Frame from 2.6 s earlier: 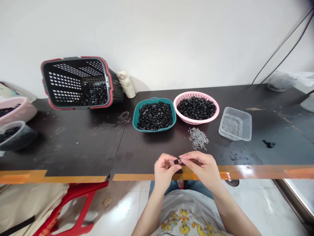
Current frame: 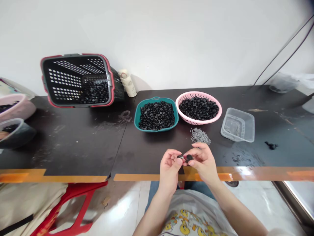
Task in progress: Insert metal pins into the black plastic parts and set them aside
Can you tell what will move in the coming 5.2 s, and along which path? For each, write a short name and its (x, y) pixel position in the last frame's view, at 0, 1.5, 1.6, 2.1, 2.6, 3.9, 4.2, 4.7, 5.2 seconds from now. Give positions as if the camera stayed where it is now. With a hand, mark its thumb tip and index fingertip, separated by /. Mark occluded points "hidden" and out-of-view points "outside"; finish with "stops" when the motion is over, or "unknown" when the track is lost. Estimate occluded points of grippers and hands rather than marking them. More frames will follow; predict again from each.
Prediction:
round black plastic part: (189, 158) (190, 165) (189, 167) (193, 166) (191, 174) (183, 158) (177, 158) stops
left hand: (181, 159)/(180, 156) (200, 170)/(186, 179) (202, 172)/(183, 184) (193, 171)/(192, 185) (196, 183)/(191, 153) (169, 131)/(168, 134) (167, 118)/(165, 118) (166, 119)/(163, 116) (176, 120)/(172, 118)
right hand: (188, 161)/(192, 147) (192, 169)/(193, 163) (192, 171)/(192, 164) (197, 170)/(197, 164) (195, 189)/(194, 169) (184, 160)/(182, 157) (177, 162)/(174, 156) (196, 132)/(193, 131) (192, 132)/(190, 134)

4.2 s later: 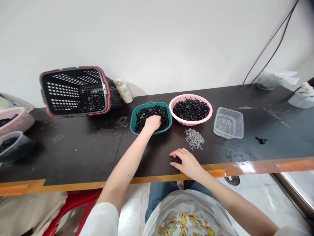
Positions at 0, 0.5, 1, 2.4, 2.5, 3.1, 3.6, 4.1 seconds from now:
small black plastic part: hidden hidden hidden (177, 161) (178, 159) (184, 153) hidden hidden
left hand: (162, 121)/(160, 121) (161, 122)/(158, 119) (168, 123)/(165, 121) (184, 162)/(180, 161) (186, 162)/(181, 161) (189, 154)/(186, 155) (182, 147)/(183, 147) (171, 147)/(174, 145)
right hand: (173, 163)/(170, 157) (190, 132)/(187, 132) (186, 133)/(185, 135) (183, 160)/(178, 162) (184, 158)/(179, 161) (188, 155)/(185, 155) (186, 133)/(181, 127) (184, 108)/(184, 110)

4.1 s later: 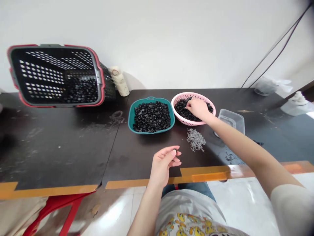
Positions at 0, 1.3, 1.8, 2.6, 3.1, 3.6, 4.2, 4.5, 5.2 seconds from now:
round black plastic part: hidden (195, 160) (194, 162) (194, 162) (193, 168) (194, 168) (199, 182) (197, 179) (197, 177)
left hand: (177, 150)/(178, 147) (197, 165)/(193, 156) (196, 167)/(193, 159) (196, 166)/(195, 163) (202, 167)/(187, 182) (194, 174)/(190, 183) (208, 191)/(203, 164) (206, 188)/(204, 167) (203, 183)/(203, 163)
right hand: (187, 107)/(187, 109) (197, 162)/(194, 156) (198, 165)/(199, 161) (197, 165)/(200, 164) (194, 169)/(195, 163) (196, 170)/(195, 163) (204, 198)/(198, 174) (199, 192)/(197, 174) (202, 182)/(197, 171)

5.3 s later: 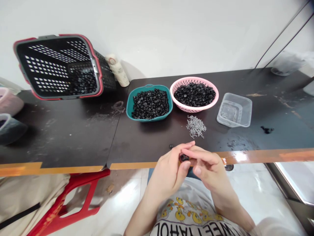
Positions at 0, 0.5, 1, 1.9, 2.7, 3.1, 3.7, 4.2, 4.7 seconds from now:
round black plastic part: (171, 146) (171, 146) (171, 146) (171, 146) (142, 139) stops
round black plastic part: (184, 157) (185, 157) (181, 151) (174, 147) (146, 139) stops
small black plastic part: hidden hidden hidden hidden hidden hidden (173, 146) (179, 147) (181, 150)
metal pin: hidden hidden hidden hidden hidden hidden hidden (187, 142) (184, 150)
left hand: (191, 163)/(193, 146) (192, 161)/(196, 148) (183, 156)/(189, 147) (158, 109)/(158, 108) (160, 110)/(159, 108) (160, 102)/(162, 101) (177, 147)/(176, 145) (185, 151)/(178, 145) (187, 154)/(180, 148)
right hand: (190, 167)/(185, 152) (184, 165)/(187, 152) (182, 160)/(183, 148) (172, 152)/(168, 144) (140, 144)/(141, 135) (187, 125)/(187, 124) (188, 128)/(187, 129) (188, 139)/(185, 140) (189, 150)/(181, 150)

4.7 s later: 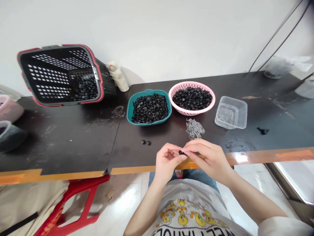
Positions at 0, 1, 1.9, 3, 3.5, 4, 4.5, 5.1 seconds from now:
small black plastic part: (181, 153) (177, 151) (171, 145) hidden hidden hidden hidden hidden
metal pin: (184, 153) (179, 150) (173, 143) hidden hidden hidden hidden hidden
round black plastic part: hidden hidden (184, 104) (186, 135) (183, 138) (183, 142) (185, 141) (184, 151)
left hand: (187, 156)/(180, 151) (177, 150)/(179, 147) (173, 144)/(172, 143) (186, 137)/(181, 141) (186, 141)/(180, 147) (183, 144)/(188, 157) (179, 145)/(185, 154) (184, 155)/(190, 141)
right hand: (188, 152)/(181, 153) (188, 105)/(186, 105) (185, 104)/(180, 101) (188, 138)/(185, 131) (186, 142)/(182, 134) (185, 153)/(183, 140) (185, 148)/(183, 136) (185, 155)/(180, 149)

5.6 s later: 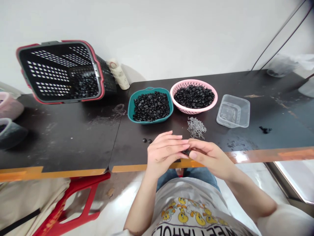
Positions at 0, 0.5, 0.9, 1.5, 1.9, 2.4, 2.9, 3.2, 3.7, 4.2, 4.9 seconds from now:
round black plastic part: (187, 151) (185, 161) (186, 163) (188, 159) (190, 165) (189, 165) (190, 161) (190, 162) (191, 161) (194, 163) (197, 165)
left hand: (189, 155)/(191, 147) (189, 168)/(194, 154) (188, 170)/(195, 157) (192, 167)/(198, 155) (196, 173)/(199, 161) (195, 173)/(197, 162) (196, 170)/(196, 157) (197, 171)/(196, 158) (197, 171)/(197, 157) (200, 172)/(201, 159) (202, 173)/(206, 163)
right hand: (187, 154)/(180, 157) (187, 163)/(182, 168) (187, 166)/(183, 169) (189, 161)/(187, 167) (193, 168)/(189, 166) (191, 170)/(190, 168) (194, 166)/(187, 165) (194, 166)/(190, 170) (192, 166)/(194, 171) (194, 166)/(196, 174) (198, 169)/(197, 169)

